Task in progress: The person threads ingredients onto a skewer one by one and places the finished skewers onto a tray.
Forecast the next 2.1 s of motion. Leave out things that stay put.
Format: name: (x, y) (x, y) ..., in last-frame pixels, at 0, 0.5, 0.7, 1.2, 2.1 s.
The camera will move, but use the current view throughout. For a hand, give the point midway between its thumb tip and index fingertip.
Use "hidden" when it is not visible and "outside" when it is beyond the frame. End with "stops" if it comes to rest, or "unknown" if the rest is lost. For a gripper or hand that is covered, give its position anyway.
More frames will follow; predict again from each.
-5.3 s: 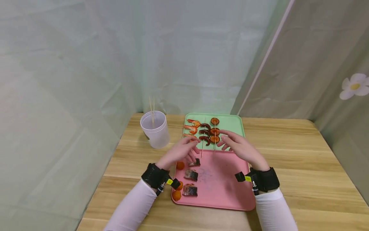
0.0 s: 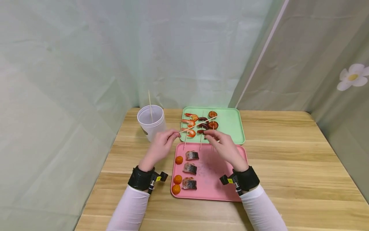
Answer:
gray fish piece: (192, 155) (191, 156) (191, 156) (192, 156) (204, 143)
right hand: (198, 135) (182, 154) (181, 155) (183, 156) (192, 143)

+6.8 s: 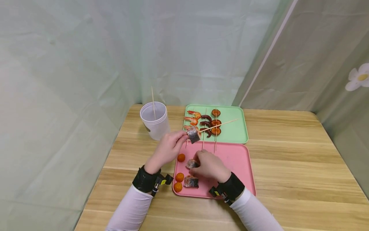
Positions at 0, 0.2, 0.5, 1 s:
gray fish piece: (193, 164) (194, 163) (197, 161) (214, 137)
right hand: (187, 168) (187, 167) (189, 165) (206, 136)

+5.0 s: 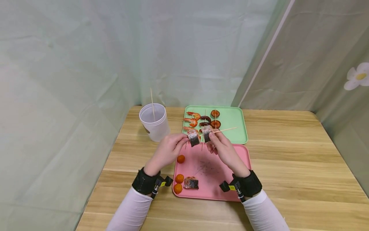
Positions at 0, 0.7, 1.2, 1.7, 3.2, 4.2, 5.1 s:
wooden skewer: (209, 133) (208, 132) (201, 127) (201, 126) (204, 129) (207, 133) (209, 133)
gray fish piece: (194, 139) (193, 137) (186, 133) (185, 132) (188, 134) (190, 137) (191, 137)
gray fish piece: (208, 134) (205, 133) (201, 127) (199, 126) (202, 129) (206, 133) (206, 133)
gray fish piece: (191, 184) (191, 184) (191, 184) (190, 183) (247, 125) (238, 127) (226, 130)
left hand: (182, 142) (181, 140) (175, 136) (174, 135) (176, 137) (179, 140) (180, 140)
right hand: (203, 134) (205, 140) (189, 165) (185, 186) (239, 123) (230, 123) (219, 132)

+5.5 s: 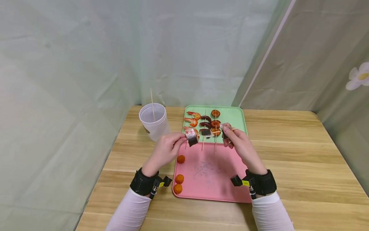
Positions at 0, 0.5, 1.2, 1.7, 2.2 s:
wooden skewer: (209, 133) (210, 136) (211, 136) (212, 134) (215, 124)
gray fish piece: (191, 137) (195, 140) (200, 140) (202, 138) (208, 128)
gray fish piece: (206, 133) (207, 136) (211, 135) (212, 134) (216, 123)
gray fish piece: (225, 131) (218, 135) (222, 132) (223, 131) (224, 117)
left hand: (180, 140) (184, 142) (189, 144) (191, 143) (198, 131)
right hand: (219, 135) (209, 138) (213, 133) (215, 129) (234, 124)

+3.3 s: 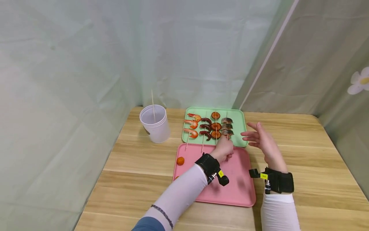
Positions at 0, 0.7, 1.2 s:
right hand: (247, 123) (243, 124) (233, 125)

